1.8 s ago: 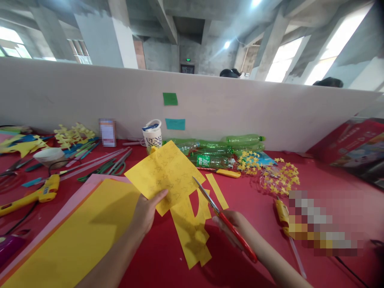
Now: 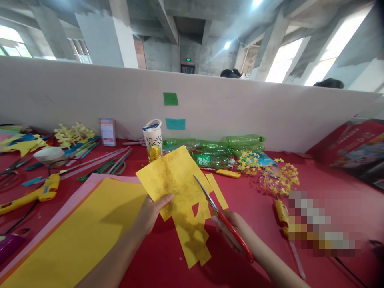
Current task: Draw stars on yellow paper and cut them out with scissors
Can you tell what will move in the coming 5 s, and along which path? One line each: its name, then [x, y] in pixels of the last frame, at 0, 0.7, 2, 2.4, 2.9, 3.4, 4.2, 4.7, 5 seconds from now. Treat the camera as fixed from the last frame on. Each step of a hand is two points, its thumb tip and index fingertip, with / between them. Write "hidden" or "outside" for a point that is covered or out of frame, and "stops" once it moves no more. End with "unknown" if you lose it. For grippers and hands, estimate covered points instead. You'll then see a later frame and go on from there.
small yellow paper with drawn stars: [174, 181] [178, 185] [181, 190] [181, 190] [182, 192] [186, 195] [191, 200] [194, 204] [195, 206]
left hand: [174, 193]/[171, 184] [178, 197]/[177, 188] [178, 202]/[179, 195] [179, 203]/[180, 195] [180, 205]/[181, 197] [182, 206]/[185, 199] [187, 212]/[191, 205] [191, 217]/[194, 208] [191, 219]/[195, 206]

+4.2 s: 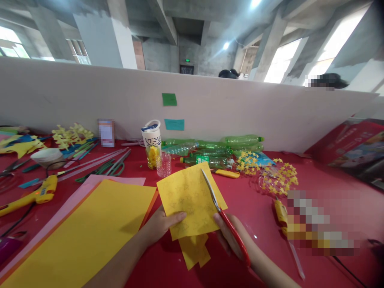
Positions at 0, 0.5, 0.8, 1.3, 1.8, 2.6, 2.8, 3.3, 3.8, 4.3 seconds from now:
red-handled scissors: [223, 214] [224, 214] [224, 214] [225, 213] [246, 200] [222, 213] [220, 217] stops
small yellow paper with drawn stars: [190, 201] [193, 205] [194, 206] [190, 207] [203, 220] [166, 176] [170, 177] [175, 181] [174, 182] [175, 186]
left hand: [186, 213]/[190, 206] [189, 218]/[193, 209] [190, 220]/[194, 207] [187, 220]/[191, 206] [178, 218]/[192, 209] [163, 187]/[159, 182] [163, 188]/[160, 183] [167, 191]/[165, 186] stops
right hand: [213, 211]/[220, 233] [213, 212]/[218, 230] [213, 212]/[220, 228] [213, 210]/[221, 227] [227, 201]/[231, 211] [213, 219]/[222, 225] [211, 224]/[224, 231] [212, 221]/[224, 234] [212, 219]/[221, 233] [211, 221]/[220, 234]

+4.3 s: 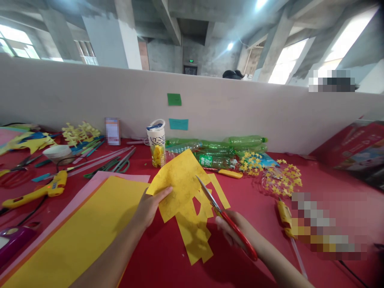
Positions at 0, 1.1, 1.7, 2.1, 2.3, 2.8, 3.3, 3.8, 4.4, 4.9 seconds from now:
small yellow paper with drawn stars: [179, 183] [182, 188] [184, 192] [184, 192] [184, 191] [187, 196] [189, 200] [187, 201] [188, 205] [168, 180]
left hand: [172, 188]/[171, 181] [175, 192]/[176, 185] [177, 194]/[179, 187] [178, 196]/[181, 189] [179, 196]/[181, 190] [180, 198]/[183, 191] [184, 202]/[185, 192] [185, 203]/[186, 193] [185, 203]/[187, 196] [168, 185]/[165, 179]

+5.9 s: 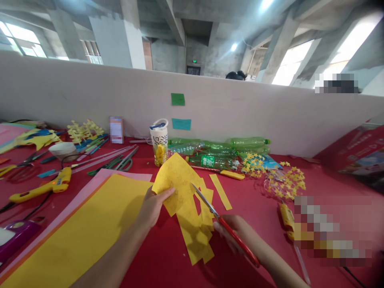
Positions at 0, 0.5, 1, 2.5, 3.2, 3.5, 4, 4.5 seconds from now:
small yellow paper with drawn stars: [176, 182] [178, 184] [179, 187] [185, 195] [189, 201] [190, 201] [192, 206] [192, 210]
left hand: [175, 188]/[174, 182] [176, 190]/[176, 183] [177, 191]/[176, 180] [184, 198]/[185, 186] [188, 203]/[190, 193] [188, 203]/[190, 194] [193, 207]/[196, 204] [192, 212]/[197, 202]

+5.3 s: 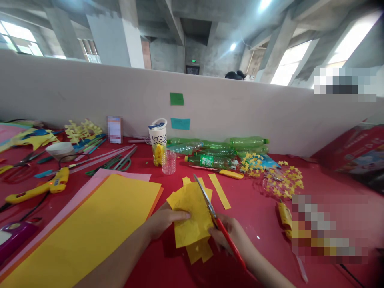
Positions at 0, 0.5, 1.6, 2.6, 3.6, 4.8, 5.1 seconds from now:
small yellow paper with drawn stars: [191, 214] [170, 177] [174, 181] [178, 185] [180, 189] [186, 195] [189, 199]
left hand: [191, 216]/[195, 207] [175, 187]/[176, 185] [178, 189]/[181, 183] [182, 194]/[185, 191] [183, 193]/[187, 190] [182, 191]/[188, 194] [185, 195]/[193, 198]
right hand: [208, 229]/[216, 232] [213, 223]/[224, 229] [211, 229]/[224, 237] [210, 231]/[221, 240] [207, 230]/[220, 244] [207, 224]/[217, 242] [206, 227]/[219, 244]

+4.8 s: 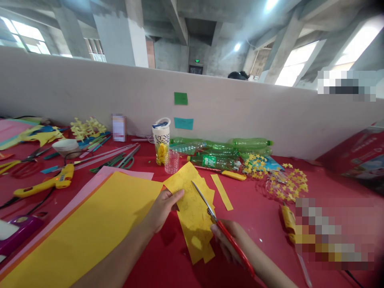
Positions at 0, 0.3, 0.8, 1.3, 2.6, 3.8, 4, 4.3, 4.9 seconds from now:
red-handled scissors: [218, 224] [220, 224] [219, 224] [218, 223] [224, 218] [221, 225] stops
small yellow paper with drawn stars: [188, 194] [191, 199] [192, 201] [194, 205] [196, 213] [170, 174] [175, 180] stops
left hand: [185, 191]/[190, 193] [188, 195]/[195, 197] [189, 196]/[196, 196] [192, 200]/[199, 203] [196, 206]/[202, 209] [173, 181]/[172, 186] [181, 187]/[180, 191] stops
right hand: [209, 225]/[219, 243] [209, 228]/[222, 245] [210, 227]/[220, 243] [210, 224]/[218, 245] [211, 225]/[219, 232] [213, 234]/[226, 238] [212, 236]/[226, 239] stops

